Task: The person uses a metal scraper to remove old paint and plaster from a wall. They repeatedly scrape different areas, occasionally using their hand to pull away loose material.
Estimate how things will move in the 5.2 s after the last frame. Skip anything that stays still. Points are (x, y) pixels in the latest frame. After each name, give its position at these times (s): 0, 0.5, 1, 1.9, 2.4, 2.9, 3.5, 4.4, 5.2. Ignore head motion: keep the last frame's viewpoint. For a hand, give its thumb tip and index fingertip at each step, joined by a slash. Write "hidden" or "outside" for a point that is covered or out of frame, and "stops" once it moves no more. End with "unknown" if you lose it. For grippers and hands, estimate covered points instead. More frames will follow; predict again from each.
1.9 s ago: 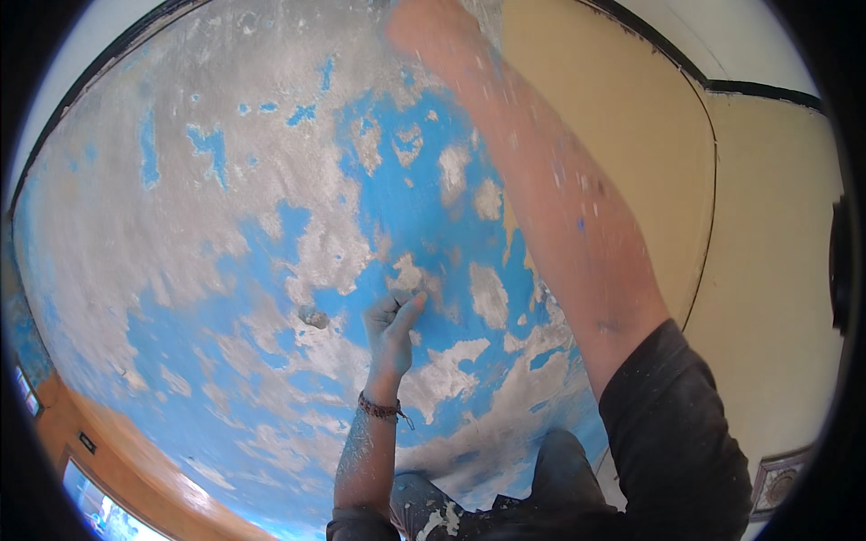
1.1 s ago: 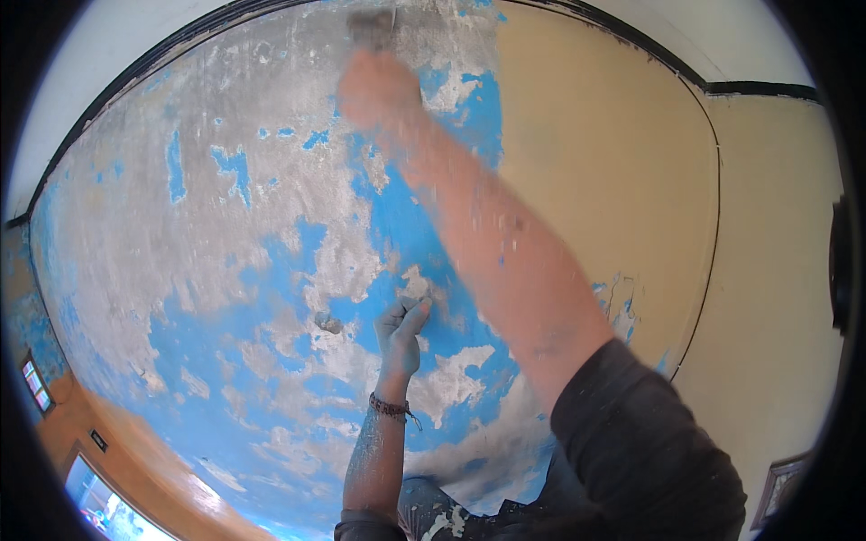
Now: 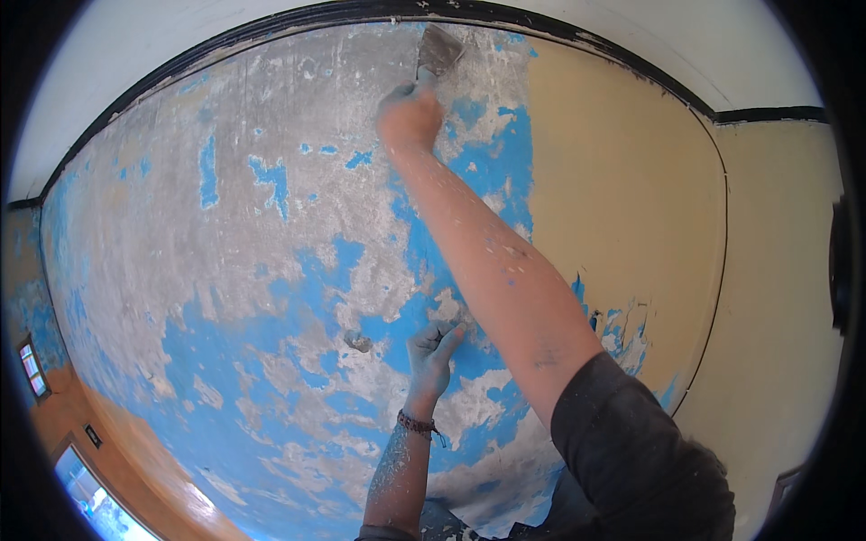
metal paint scraper: (434, 61) (470, 34) hidden hidden (496, 28) (411, 43) (440, 46) (426, 46) (460, 53)
left hand: (458, 328)/(455, 343) (442, 270)/(436, 281) (471, 342)/(462, 352) (465, 332)/(459, 354) (466, 333)/(459, 353) stops
right hand: (400, 89)/(416, 76) (504, 64)/(495, 41) (491, 3)/outside (485, 4)/outside (532, 60)/(497, 31) (453, 82)/(433, 53) (475, 88)/(463, 65) (405, 92)/(424, 66) (459, 98)/(464, 65)

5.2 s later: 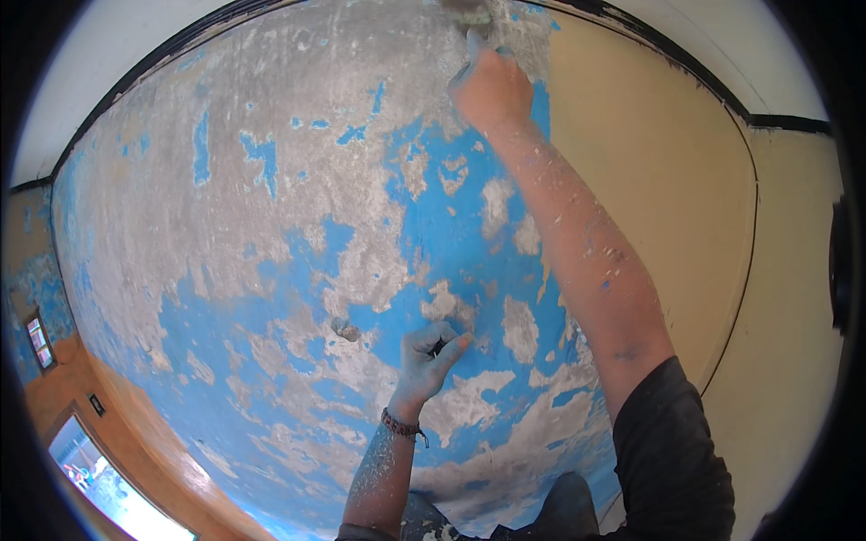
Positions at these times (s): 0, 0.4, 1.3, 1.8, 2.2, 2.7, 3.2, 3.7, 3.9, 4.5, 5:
metal paint scraper: (472, 22) (492, 42) (544, 378) (562, 360) (556, 360) (496, 392) (474, 364) (477, 307) (488, 283) (503, 122) (514, 122)
left hand: (467, 337)/(451, 356) (463, 336)/(451, 355) (472, 233)/(455, 191) (537, 275)/(531, 230) (503, 385)/(503, 360) (473, 384)/(453, 362) (482, 400)/(487, 404) (485, 347)/(468, 326) (501, 327)/(481, 309) (506, 173)/(478, 167) (515, 159)/(488, 154)
right hand: (469, 71)/(477, 35) (500, 86)/(503, 50) (540, 422)/(554, 391) (559, 406)/(562, 394) (546, 396)/(548, 384) (506, 429)/(499, 424) (567, 415)/(572, 398) (646, 356)/(654, 343) (646, 348)/(656, 333) (636, 351)/(645, 334) (640, 355)/(645, 340)

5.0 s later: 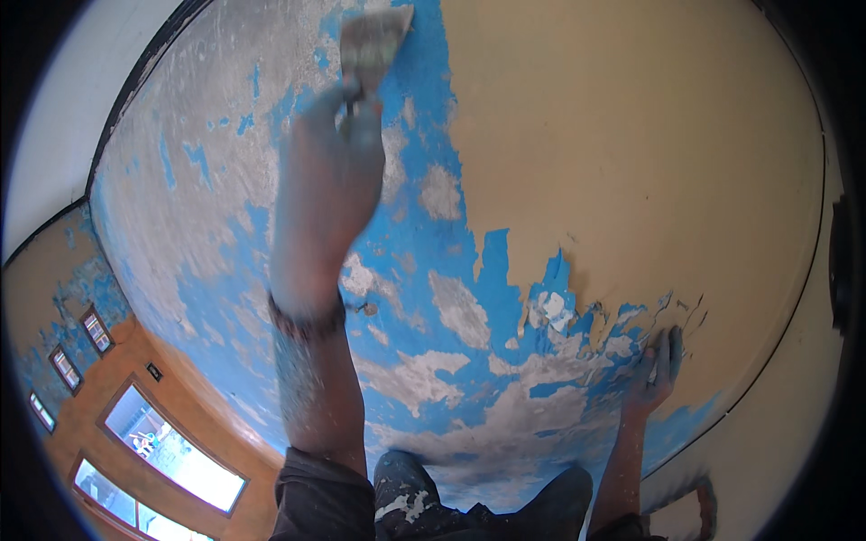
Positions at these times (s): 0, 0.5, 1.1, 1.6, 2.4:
metal paint scraper: (369, 57) (378, 63) (384, 85) (379, 202) (285, 77)
left hand: (366, 106)/(357, 105) (388, 105)/(361, 89) (396, 118)/(373, 103) (384, 241)/(366, 222) (310, 101)/(287, 102)

